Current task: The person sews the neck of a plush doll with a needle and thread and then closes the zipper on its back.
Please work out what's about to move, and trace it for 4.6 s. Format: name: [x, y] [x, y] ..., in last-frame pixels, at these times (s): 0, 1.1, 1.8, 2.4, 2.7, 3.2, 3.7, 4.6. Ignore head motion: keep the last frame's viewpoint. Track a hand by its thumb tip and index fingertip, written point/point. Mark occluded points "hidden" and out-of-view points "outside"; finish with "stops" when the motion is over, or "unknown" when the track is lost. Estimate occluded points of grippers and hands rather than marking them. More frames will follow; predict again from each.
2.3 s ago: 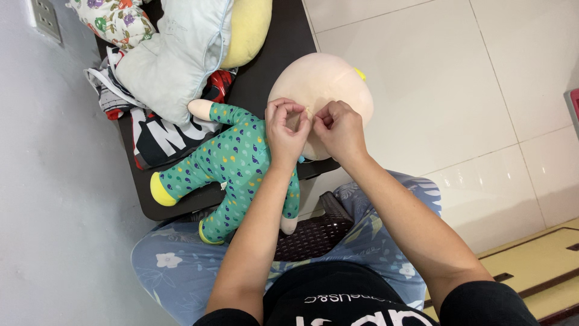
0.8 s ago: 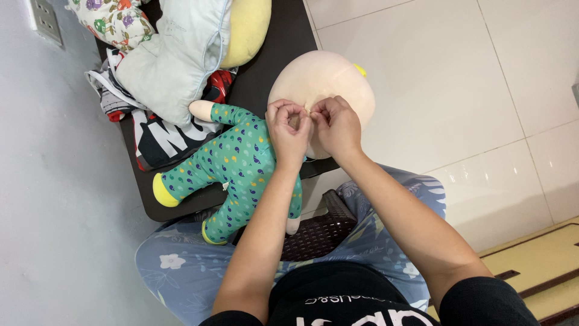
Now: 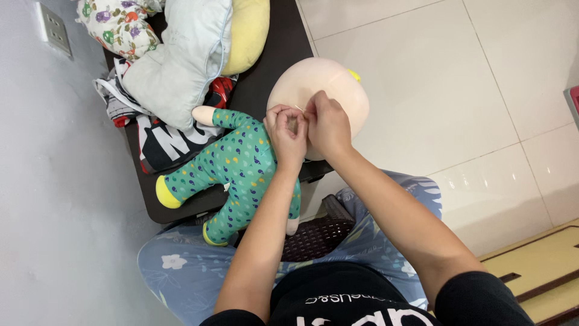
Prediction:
left hand: [302, 118]/[299, 116] [272, 93]/[271, 95] [177, 176]/[177, 178] [247, 144]/[248, 143] [280, 126]/[280, 130] [275, 124]/[277, 127] [271, 123]/[264, 114] [299, 108]/[296, 105]
right hand: [310, 114]/[313, 109] [323, 119]/[313, 105] [327, 114]/[322, 102] [299, 133]/[298, 127] [311, 89]/[307, 96] [315, 103]/[311, 109] [330, 152]/[328, 146] [310, 115]/[314, 113]

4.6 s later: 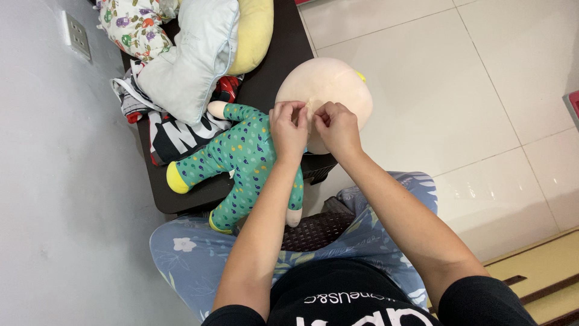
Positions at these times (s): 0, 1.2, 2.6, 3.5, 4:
left hand: [305, 109]/[303, 106] [306, 111]/[304, 110] [137, 127]/[139, 129] [283, 119]/[277, 107] [283, 110]/[284, 113]
right hand: [316, 117]/[319, 114] [317, 114]/[320, 112] [338, 111]/[338, 106] [354, 132]/[357, 132] [352, 117]/[364, 104]

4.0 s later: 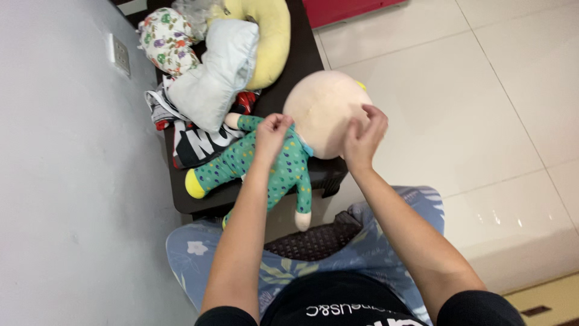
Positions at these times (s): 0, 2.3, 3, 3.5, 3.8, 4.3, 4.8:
metal nail clipper: hidden hidden [239, 41] [300, 81] [309, 78] [305, 83] [301, 83]
right hand: [353, 122]/[364, 109] [220, 32]/[210, 21] [245, 60]/[240, 46] [305, 84]/[305, 70] [312, 82]/[311, 69] [309, 89]/[304, 75] [304, 91]/[301, 78]

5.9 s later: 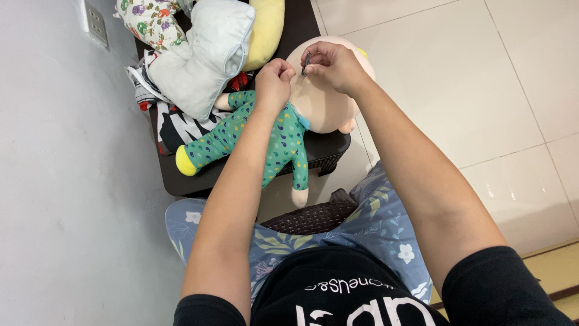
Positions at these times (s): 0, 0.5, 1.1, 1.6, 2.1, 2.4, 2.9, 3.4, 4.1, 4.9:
sewing needle with thread: [296, 75] [295, 73] hidden hidden hidden [286, 106] [293, 116] [305, 140] [321, 128] [304, 138]
metal nail clipper: [306, 65] [305, 68] [306, 38] [262, 18] [245, 13] stops
left hand: [291, 71]/[289, 73] [290, 71]/[289, 72] [253, 99]/[255, 101] [265, 119]/[268, 119] [266, 114]/[269, 115] [268, 99]/[271, 101] [284, 125]/[283, 122] [255, 120]/[256, 114] [249, 120]/[254, 116] [303, 145]/[298, 133]
right hand: [306, 70]/[305, 62] [305, 69]/[305, 63] [304, 41]/[305, 31] [273, 30]/[277, 15] [285, 28]/[286, 13] [301, 103]/[299, 101] [297, 108]/[296, 109] [332, 128]/[329, 131] [332, 129]/[331, 127] [310, 143]/[310, 139]

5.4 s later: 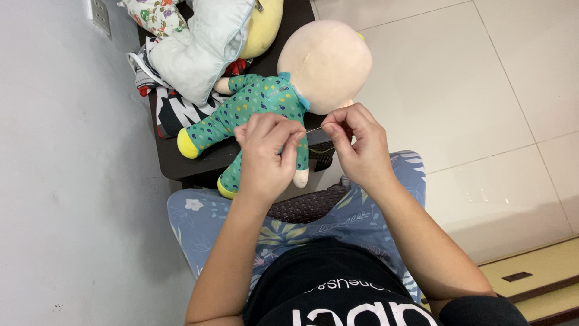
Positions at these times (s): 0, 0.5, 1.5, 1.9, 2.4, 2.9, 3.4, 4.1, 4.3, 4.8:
sewing needle with thread: [314, 129] [306, 136] [303, 124] [306, 122] [310, 124] [314, 118] [317, 109] [312, 123] [317, 124] [313, 132]
left hand: [301, 135]/[301, 132] [297, 128]/[297, 125] [292, 120]/[295, 121] [302, 125]/[305, 124] [306, 130]/[308, 130] [276, 125]/[274, 122] [318, 115]/[311, 108] [169, 91]/[172, 91] [134, 93]/[136, 96] [239, 102]/[239, 101]
right hand: [325, 126]/[328, 126] [317, 135]/[320, 134] [308, 130]/[306, 129] [314, 128]/[311, 119] [316, 125]/[316, 123] [350, 95]/[351, 94] [316, 116]/[317, 111] [321, 126]/[322, 125] [327, 126]/[328, 125] [331, 136]/[325, 131]

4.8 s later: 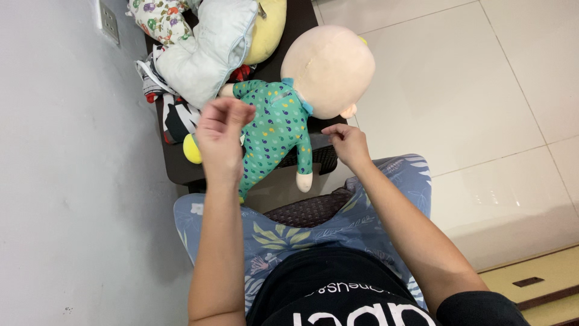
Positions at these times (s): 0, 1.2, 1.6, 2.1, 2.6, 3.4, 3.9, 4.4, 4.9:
plush doll in green pajamas: [277, 103] [303, 114] [312, 122] [311, 118] [307, 116] [307, 115] [305, 116] [294, 120] [288, 124]
left hand: [238, 104]/[238, 104] [277, 128]/[249, 129] [297, 147]/[268, 157] [301, 107]/[298, 97] [300, 117]/[300, 113] [308, 114]/[319, 103] [294, 112]/[305, 103] [287, 113]/[293, 110] [281, 121]/[289, 114]
right hand: [331, 136]/[326, 131] [340, 116]/[340, 118] [339, 111]/[340, 114] [320, 128]/[321, 128] [316, 132]/[318, 131] [321, 132]/[322, 133] [326, 128]/[326, 129] [317, 117]/[317, 118] [297, 132]/[300, 132]

